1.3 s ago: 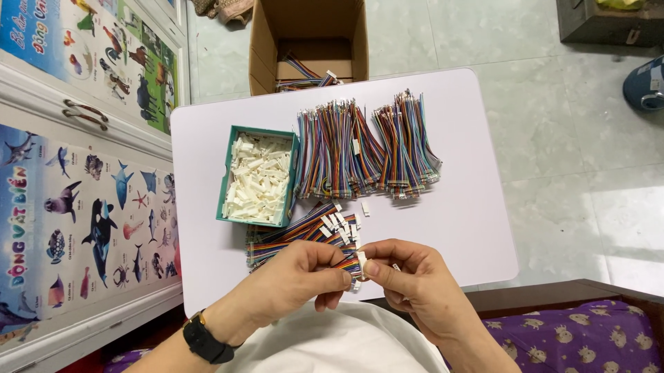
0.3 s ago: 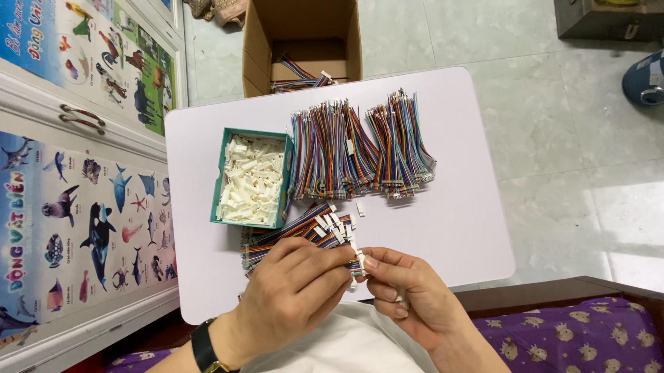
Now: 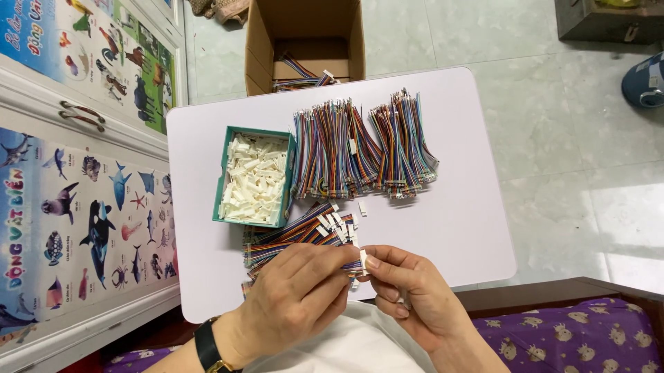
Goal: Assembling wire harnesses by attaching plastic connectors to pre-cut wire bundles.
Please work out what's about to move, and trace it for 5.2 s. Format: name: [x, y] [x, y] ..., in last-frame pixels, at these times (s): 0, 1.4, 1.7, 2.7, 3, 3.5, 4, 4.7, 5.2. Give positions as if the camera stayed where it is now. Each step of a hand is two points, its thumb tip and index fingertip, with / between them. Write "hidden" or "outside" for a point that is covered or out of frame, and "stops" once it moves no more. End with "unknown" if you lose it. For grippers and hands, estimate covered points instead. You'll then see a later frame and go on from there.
rainbow ribbon cable: [350, 266] [325, 260] [332, 262] [337, 281] [336, 281] [335, 282] [334, 279] [323, 281] [323, 281]
white plastic connector: [363, 261] [365, 257] [363, 256] [365, 270] [366, 269] [364, 272] [359, 268] [351, 284] [351, 284]
left hand: [346, 285]/[349, 274] [346, 270]/[338, 270] [347, 269]/[343, 278] [341, 266]/[337, 274] [342, 266]/[338, 274] [341, 267]/[337, 272] [345, 262]/[342, 271] [329, 246]/[329, 221] [359, 223]/[369, 221]
right hand: [371, 264]/[361, 257] [370, 264]/[365, 251] [366, 263]/[362, 252] [372, 272]/[364, 261] [373, 273]/[366, 262] [372, 274]/[364, 263] [364, 271]/[359, 265] [391, 184]/[401, 187] [379, 228]/[366, 221]

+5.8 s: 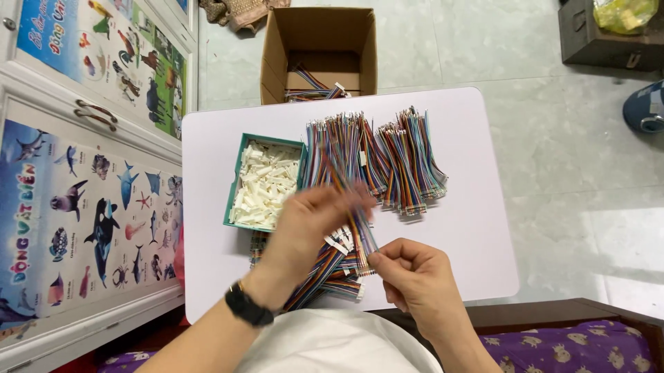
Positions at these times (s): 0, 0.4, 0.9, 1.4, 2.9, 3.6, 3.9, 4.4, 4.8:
rainbow ribbon cable: [351, 212] [354, 201] [349, 234] [351, 275] [323, 302] [327, 304] [324, 303] [309, 300] [309, 302]
handful of white plastic connectors: hidden hidden hidden hidden [399, 295] [401, 297] [395, 275] [399, 301] [400, 301]
left hand: [354, 199]/[364, 205] [365, 219]/[378, 227] [333, 179]/[351, 170] [378, 250]/[384, 250] [358, 288]/[363, 295] [361, 294]/[366, 300] [362, 287]/[366, 293] [357, 292]/[359, 303] [357, 294]/[359, 304]
right hand: [375, 258]/[377, 267] [368, 265]/[371, 276] [358, 303]/[354, 308] [397, 222]/[374, 230] [382, 273]/[367, 246] [381, 277]/[363, 263] [376, 287]/[360, 248] [385, 281]/[369, 269] [388, 284]/[372, 273]

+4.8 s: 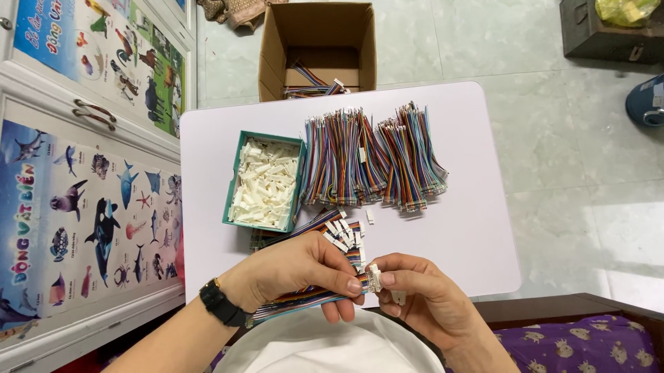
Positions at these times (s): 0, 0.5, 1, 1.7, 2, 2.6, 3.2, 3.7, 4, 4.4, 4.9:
rainbow ribbon cable: [306, 298] [305, 296] [308, 289] [324, 289] [327, 289] [303, 298] [304, 297] [305, 293] [311, 292] [356, 277] [340, 269]
white plastic connector: [375, 277] [372, 276] [375, 273] [375, 257] [375, 257] [375, 275] [376, 277] [375, 277] [371, 273] [368, 274] [373, 267]
handful of white plastic connectors: [398, 297] [399, 296] [401, 297] hidden hidden [404, 299] [403, 300] [409, 308] [417, 283] [405, 283] [403, 277]
left hand: [354, 290]/[357, 300] [355, 288]/[356, 297] [358, 286]/[358, 293] [366, 272]/[367, 279] [367, 273]/[371, 283] [355, 289]/[357, 299] [356, 290]/[357, 302] [353, 288]/[353, 299] [358, 289]/[353, 295] [351, 284]/[348, 305] [352, 280]/[342, 294]
right hand: [386, 281]/[370, 269] [383, 278]/[370, 267] [383, 274]/[371, 266] [383, 262]/[373, 268] [382, 261]/[372, 272] [387, 281]/[373, 266] [389, 282]/[373, 268] [383, 283]/[371, 273] [376, 284]/[370, 273] [370, 287]/[366, 276] [377, 276]/[371, 267]

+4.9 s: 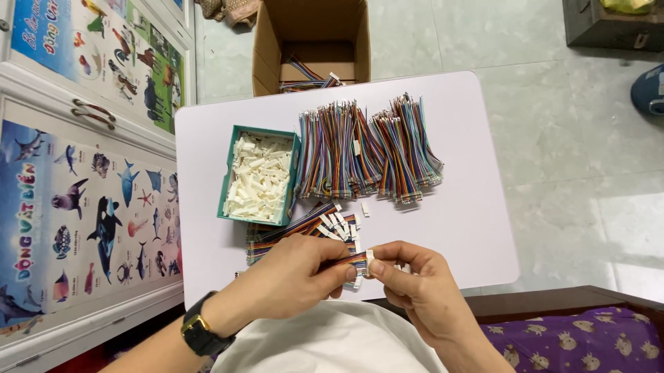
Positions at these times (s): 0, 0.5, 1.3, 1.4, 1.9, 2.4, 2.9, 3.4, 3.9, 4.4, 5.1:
rainbow ribbon cable: [337, 263] [342, 261] [270, 249] [268, 249] [336, 258] [350, 263] [347, 264] [348, 264] hidden hidden hidden
bunch of ribbon cables with white connectors: [304, 228] [304, 228] [304, 228] [304, 228] [304, 228] [304, 228] [304, 228] [304, 228] [308, 248] [308, 244] [312, 221]
handful of white plastic connectors: [401, 270] [399, 264] [404, 281] [401, 284] hidden hidden hidden hidden hidden hidden hidden
left hand: [348, 273]/[339, 288] [354, 272]/[347, 288] [355, 270]/[358, 261] [353, 271]/[360, 260] [356, 271]/[357, 260] [352, 266]/[339, 270] [346, 267]/[341, 275] [343, 265]/[339, 269] [315, 280]/[317, 212] [315, 284]/[321, 213] [312, 268]/[321, 208]
right hand: [375, 270]/[368, 260] [372, 267]/[367, 257] [379, 255]/[372, 250] [375, 255]/[369, 252] [376, 262]/[370, 254] [371, 266]/[363, 258] [369, 267]/[361, 261] [363, 266]/[358, 258] [435, 228]/[437, 226] [431, 225]/[436, 226] [427, 244]/[432, 243]

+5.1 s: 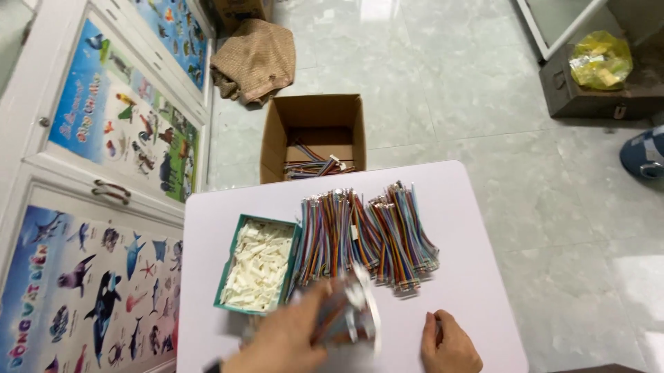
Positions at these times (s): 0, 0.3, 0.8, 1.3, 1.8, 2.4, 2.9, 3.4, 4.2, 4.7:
bunch of ribbon cables with white connectors: [322, 316] [286, 162] [299, 185] [318, 183] stops
rainbow ribbon cable: hidden hidden hidden hidden hidden [364, 286] [344, 342] outside outside outside
left hand: [319, 350]/[328, 283] [285, 171]/[290, 132] [273, 171]/[297, 153] [251, 289]/[263, 280] [330, 355]/[338, 343] [376, 340]/[386, 330] [350, 301]/[365, 299] [371, 370]/[377, 369] [369, 357]/[380, 358] [348, 350]/[361, 344]
right hand: [434, 320]/[439, 318] [422, 339]/[421, 340] [421, 356]/[419, 362] [403, 307]/[419, 300] [401, 290]/[413, 297] [377, 342]/[375, 351] outside/[362, 372] [391, 330]/[383, 359] [388, 324]/[366, 333] [399, 356]/[377, 314]

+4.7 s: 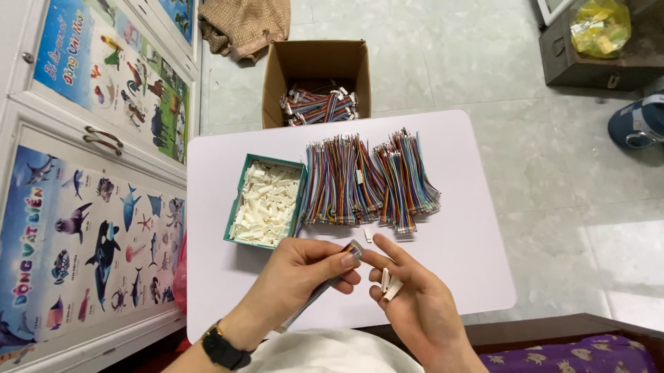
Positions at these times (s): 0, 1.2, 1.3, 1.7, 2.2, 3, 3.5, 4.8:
rainbow ribbon cable: [319, 289] [286, 299] [285, 301] [313, 314] [300, 315] [300, 303] [351, 278] [344, 272]
white plastic connector: [385, 279] [333, 269] [337, 271] [358, 277] [367, 286] [366, 281] [363, 276] [359, 270]
left hand: [349, 261]/[361, 258] [317, 273]/[325, 276] [320, 278]/[327, 281] [356, 301]/[362, 305] [347, 302]/[350, 313] [348, 292]/[350, 301] [357, 289]/[354, 299] [351, 278]/[351, 287]
right hand: [396, 270]/[375, 241] [334, 273]/[334, 269] [334, 272]/[333, 271] [366, 281]/[349, 262] [375, 288]/[359, 277] [372, 287]/[363, 274] [366, 281]/[364, 275] [364, 272]/[361, 267]

